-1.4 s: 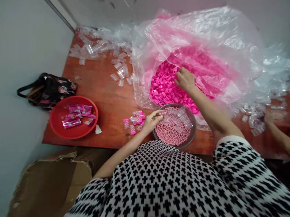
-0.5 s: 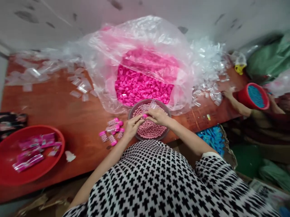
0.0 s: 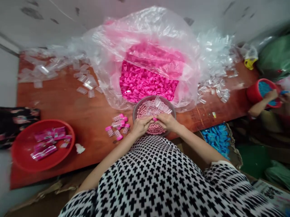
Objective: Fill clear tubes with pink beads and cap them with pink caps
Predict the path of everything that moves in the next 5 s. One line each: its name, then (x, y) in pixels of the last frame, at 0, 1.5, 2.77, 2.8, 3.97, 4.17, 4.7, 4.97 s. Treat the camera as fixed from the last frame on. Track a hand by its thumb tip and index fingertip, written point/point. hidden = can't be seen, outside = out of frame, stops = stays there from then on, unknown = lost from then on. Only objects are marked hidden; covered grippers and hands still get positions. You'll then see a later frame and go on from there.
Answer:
clear plastic tube: (151, 120) (118, 115) hidden hidden hidden hidden hidden hidden
pink cap: (155, 119) (122, 116) hidden hidden hidden hidden hidden hidden
clear plastic tube: hidden (143, 119) (151, 119) (151, 119) (153, 122) (154, 117) (148, 116) (145, 112)
left hand: (154, 121)/(157, 119) (123, 109)/(125, 106) (150, 119)/(152, 116) (150, 120)/(152, 117) (151, 120)/(152, 121) (154, 119)/(155, 119) (150, 117)/(151, 114) (147, 112)/(148, 109)
right hand: (155, 121)/(154, 121) (142, 117)/(142, 119) (152, 118)/(150, 117) (152, 119)/(150, 117) (155, 113)/(153, 112) (159, 108)/(156, 109) (154, 78)/(153, 78) (160, 81)/(160, 82)

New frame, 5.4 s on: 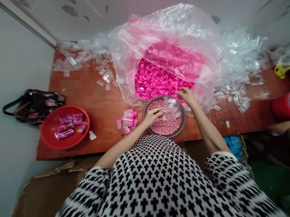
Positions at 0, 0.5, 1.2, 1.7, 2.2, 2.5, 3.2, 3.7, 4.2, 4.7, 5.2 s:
clear plastic tube: (160, 113) (161, 110) (160, 113) (156, 114) (152, 115) (128, 116) hidden hidden hidden hidden hidden
pink cap: (179, 91) (165, 106) (163, 113) (159, 112) (154, 112) (132, 114) hidden hidden hidden hidden hidden
clear plastic tube: hidden hidden hidden hidden hidden (171, 109) (162, 116) (162, 120) (162, 119) (154, 110) (156, 104)
pink cap: hidden hidden hidden hidden hidden hidden hidden hidden hidden (165, 90) (163, 100)
left hand: (162, 112)/(163, 108) (162, 112)/(163, 107) (162, 115)/(164, 113) (158, 115)/(159, 114) (155, 116)/(155, 115) (136, 116)/(136, 113) (162, 117)/(163, 115) (162, 119)/(161, 121) (164, 120)/(164, 119) (155, 107)/(157, 106) (157, 105)/(157, 102)
right hand: (178, 90)/(179, 88) (166, 108)/(164, 104) (164, 115)/(162, 109) (156, 123)/(157, 108) (152, 123)/(155, 108) (169, 113)/(172, 106) (160, 120)/(161, 117) (168, 113)/(167, 112) (170, 96)/(168, 95) (164, 89)/(165, 89) (164, 99)/(161, 96)

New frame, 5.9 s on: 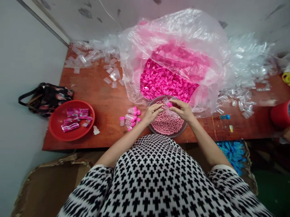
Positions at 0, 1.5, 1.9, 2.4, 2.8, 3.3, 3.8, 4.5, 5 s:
clear plastic tube: (163, 107) (162, 115) (150, 116) (129, 110) stops
pink cap: (169, 105) (166, 115) (153, 114) (135, 108) stops
clear plastic tube: hidden hidden hidden hidden (167, 101) (158, 116) (166, 118) (162, 107) (163, 109)
pink cap: hidden hidden hidden hidden hidden hidden hidden (184, 95) (170, 108)
left hand: (164, 109)/(166, 106) (164, 116)/(166, 114) (151, 114)/(154, 112) (153, 105)/(155, 103) (167, 99)/(166, 101) (158, 116)/(157, 118) (167, 119)/(168, 120) (165, 106)/(167, 105) (166, 109)/(167, 107)
right hand: (169, 109)/(167, 102) (166, 114)/(163, 114) (153, 110)/(149, 114) (160, 113)/(161, 114) (171, 106)/(170, 102) (175, 109)/(174, 106) (180, 100)/(178, 98) (182, 93)/(186, 94) (170, 113)/(167, 108)

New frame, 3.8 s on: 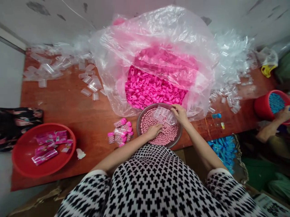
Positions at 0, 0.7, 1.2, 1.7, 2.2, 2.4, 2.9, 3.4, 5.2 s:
clear plastic tube: (160, 128) (155, 120) (156, 120) (158, 122) (158, 124) (158, 128) (158, 129) (158, 128) (135, 127)
pink cap: hidden (176, 101) (163, 119) (162, 121) (162, 124) (161, 125) (160, 126) (161, 127) (138, 124)
left hand: (161, 130)/(163, 129) (157, 121)/(160, 118) (159, 125)/(160, 121) (160, 131)/(161, 126) (161, 132)/(161, 133) (162, 135)/(158, 139) (160, 136)/(157, 141) (160, 134)/(159, 136) (90, 94)/(88, 93)
right hand: (172, 109)/(171, 106) (174, 100)/(178, 100) (164, 128)/(161, 122) (162, 131)/(162, 128) (161, 135)/(164, 132) (160, 136)/(163, 134) (161, 138)/(161, 135) (158, 139)/(153, 126) (151, 128)/(149, 124)

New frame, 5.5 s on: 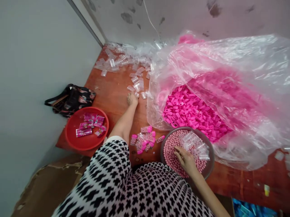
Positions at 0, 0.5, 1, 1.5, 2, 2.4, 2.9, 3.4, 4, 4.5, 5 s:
clear plastic tube: (136, 95) (175, 147) (184, 161) (194, 168) (197, 162) (211, 176) (218, 209) outside (221, 211) (213, 206) (216, 215)
pink cap: hidden hidden hidden hidden (214, 128) (207, 154) (206, 169) (203, 175) (211, 170) (215, 173) (204, 176)
left hand: (139, 95)/(137, 95) (170, 145)/(169, 137) (178, 153)/(177, 154) (187, 164)/(187, 162) (190, 158)/(190, 151) (199, 160)/(198, 147) (202, 177)/(200, 163) (199, 176)/(200, 168) (202, 172)/(203, 163) (199, 170)/(201, 163) (199, 175)/(201, 169)
right hand: (176, 153)/(173, 148) (176, 148)/(174, 141) (203, 166)/(199, 162) (216, 146)/(212, 142) (213, 131)/(212, 128) (211, 161)/(205, 156) (206, 175)/(204, 163) (200, 182)/(204, 177) (215, 176)/(210, 163) (213, 177)/(212, 166) (205, 181)/(201, 170)

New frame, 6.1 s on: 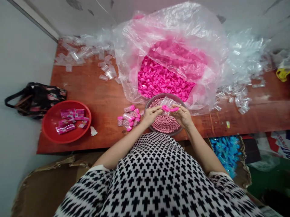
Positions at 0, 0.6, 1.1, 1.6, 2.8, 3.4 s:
clear plastic tube: (161, 109) (159, 113) (156, 112) (155, 112) (149, 114) (125, 116)
pink cap: (165, 108) (163, 112) (159, 112) (158, 111) (153, 112) (129, 113)
pink cap: (174, 109) (166, 113) (163, 110) hidden hidden hidden
left hand: (164, 111)/(165, 108) (162, 113)/(164, 111) (157, 113)/(159, 109) (157, 113)/(158, 110) (151, 113)/(153, 110) (130, 113)/(129, 112)
right hand: (177, 110)/(173, 107) (165, 108)/(162, 110) (161, 107)/(158, 109) (159, 110)/(156, 108) (154, 106)/(149, 110) (163, 104)/(165, 103)

